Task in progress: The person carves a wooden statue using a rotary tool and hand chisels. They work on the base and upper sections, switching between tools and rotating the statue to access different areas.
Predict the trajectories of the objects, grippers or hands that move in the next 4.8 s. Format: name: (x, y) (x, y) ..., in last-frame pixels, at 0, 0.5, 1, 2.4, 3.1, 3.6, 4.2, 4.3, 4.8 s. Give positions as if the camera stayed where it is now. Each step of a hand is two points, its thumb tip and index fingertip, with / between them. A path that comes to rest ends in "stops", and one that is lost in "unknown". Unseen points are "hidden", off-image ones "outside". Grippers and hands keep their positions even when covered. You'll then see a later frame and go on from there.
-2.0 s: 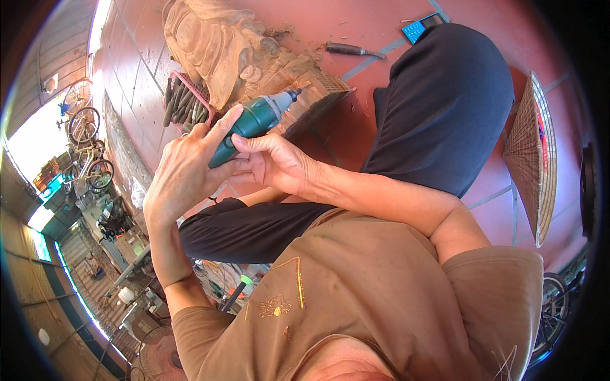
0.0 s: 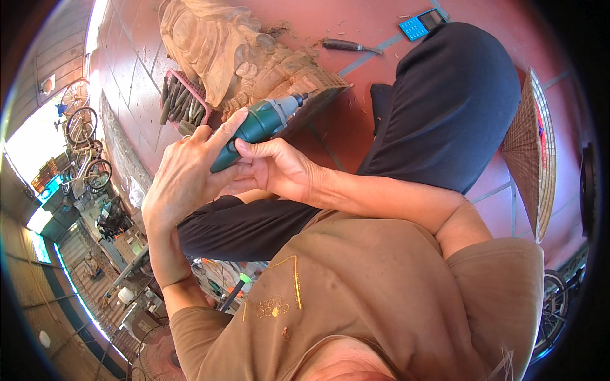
green rotary tool: (257, 125) (255, 123) (249, 116) (255, 122) (248, 113) (244, 108) (250, 116) (252, 118) (261, 126)
left hand: (234, 172)/(242, 110) (235, 170)/(241, 108) (227, 163)/(233, 102) (227, 171)/(238, 106) (218, 159)/(234, 96) (213, 155)/(229, 94) (221, 161)/(234, 99) (220, 162)/(236, 100) (238, 172)/(246, 107)
right hand: (237, 140)/(220, 147) (235, 136)/(218, 144) (232, 129)/(218, 134) (234, 137)/(219, 145) (231, 126)/(212, 131) (228, 119)/(209, 125) (231, 128)/(216, 131) (233, 130)/(217, 134) (242, 136)/(220, 143)

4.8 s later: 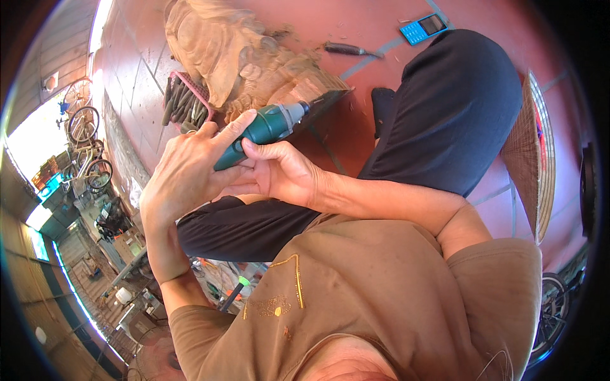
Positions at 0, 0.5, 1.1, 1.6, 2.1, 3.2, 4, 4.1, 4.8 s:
green rotary tool: (264, 129) (259, 154) (255, 162) (251, 176) (238, 174) (213, 158) (215, 154) (215, 154) (221, 156)
left hand: (240, 174)/(250, 110) (245, 195)/(237, 142) (261, 195)/(234, 157) (261, 209)/(233, 172) (247, 209)/(220, 177) (211, 197)/(195, 157) (211, 190)/(196, 146) (209, 190)/(197, 145) (213, 194)/(203, 146)
right hand: (245, 138)/(223, 145) (240, 178)/(234, 176) (245, 190)/(247, 174) (242, 200)/(250, 189) (229, 190)/(234, 188) (211, 154)/(205, 168) (213, 142)/(202, 158) (214, 142)/(202, 159) (219, 146)/(207, 165)

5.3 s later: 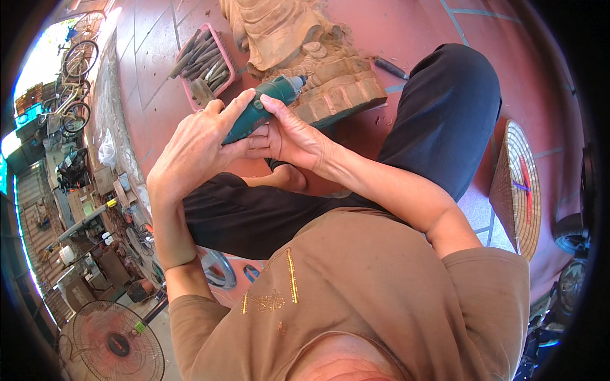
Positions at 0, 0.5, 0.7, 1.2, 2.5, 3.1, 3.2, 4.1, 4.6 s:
green rotary tool: (262, 106) (268, 114) (269, 114) (256, 107) (254, 113) (254, 120) (254, 120) (253, 114) (253, 115)
left hand: (242, 144)/(249, 90) (245, 153)/(256, 98) (245, 155)/(256, 100) (238, 145)/(241, 95) (235, 153)/(238, 102) (239, 161)/(239, 109) (238, 161)/(239, 110) (235, 154)/(238, 103) (234, 154)/(238, 102)
right hand: (266, 93)/(238, 109) (270, 105)/(244, 119) (271, 106)/(245, 122) (257, 98)/(237, 114) (254, 106)/(236, 120) (254, 114)/(236, 130) (253, 114)/(236, 132) (253, 109)/(235, 122) (254, 109)/(235, 123)

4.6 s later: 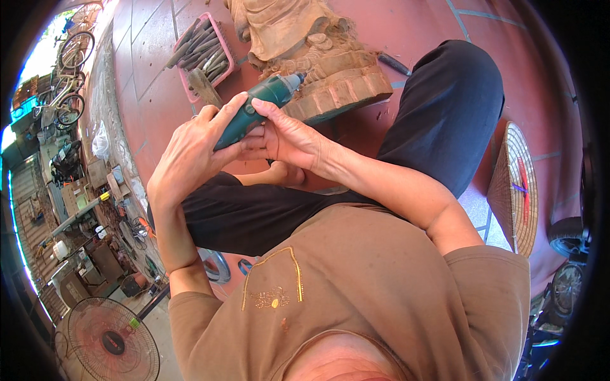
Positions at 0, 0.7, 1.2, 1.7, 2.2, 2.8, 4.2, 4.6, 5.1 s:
left hand: (235, 146)/(241, 92) (231, 157)/(238, 102) (223, 152)/(239, 99) (223, 144)/(237, 91) (223, 140)/(235, 89) (219, 136)/(234, 86) (224, 144)/(235, 91) (224, 138)/(237, 87) (222, 152)/(237, 100)
right hand: (257, 99)/(236, 114) (252, 110)/(231, 130) (254, 104)/(231, 127) (252, 99)/(224, 114) (249, 97)/(226, 115) (250, 89)/(226, 110) (248, 97)/(225, 120) (253, 90)/(230, 107) (253, 104)/(228, 127)

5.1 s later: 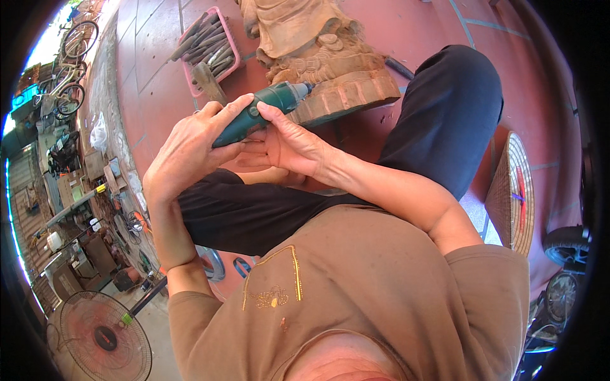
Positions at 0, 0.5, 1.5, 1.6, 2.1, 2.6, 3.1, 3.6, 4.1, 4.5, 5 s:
green rotary tool: (261, 109) (250, 112) (250, 109) (250, 108) (250, 104) (250, 104) (253, 102) (255, 111) (252, 105) (252, 106) (247, 116)
right hand: (263, 99)/(234, 122) (251, 104)/(228, 123) (250, 103)/(228, 118) (250, 102)/(228, 117) (250, 98)/(228, 113) (251, 97)/(228, 114) (253, 95)/(231, 111) (256, 106)/(232, 124) (252, 96)/(231, 114) (252, 98)/(229, 113) (247, 109)/(226, 128)

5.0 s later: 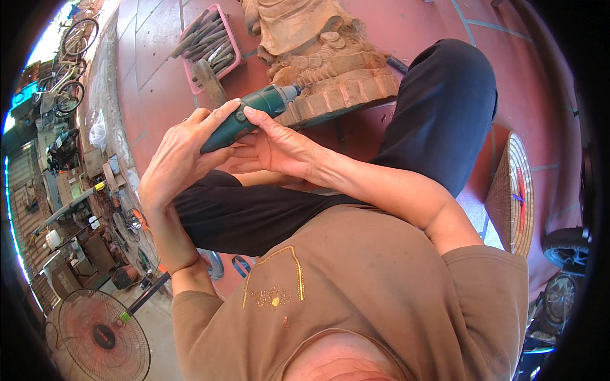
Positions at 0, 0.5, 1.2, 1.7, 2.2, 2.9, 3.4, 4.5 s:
green rotary tool: (249, 112) (250, 112) (248, 109) (246, 106) (250, 99) (250, 110) (247, 116) (245, 114)
left hand: (226, 150)/(237, 98) (225, 151)/(237, 100) (224, 145)/(234, 95) (224, 142)/(234, 92) (226, 133)/(238, 83) (220, 150)/(234, 98) stops
right hand: (249, 105)/(227, 124) (249, 108)/(227, 124) (246, 104)/(226, 122) (247, 99)/(226, 115) (251, 90)/(230, 107) (250, 105)/(227, 123) (246, 110)/(226, 128) unknown

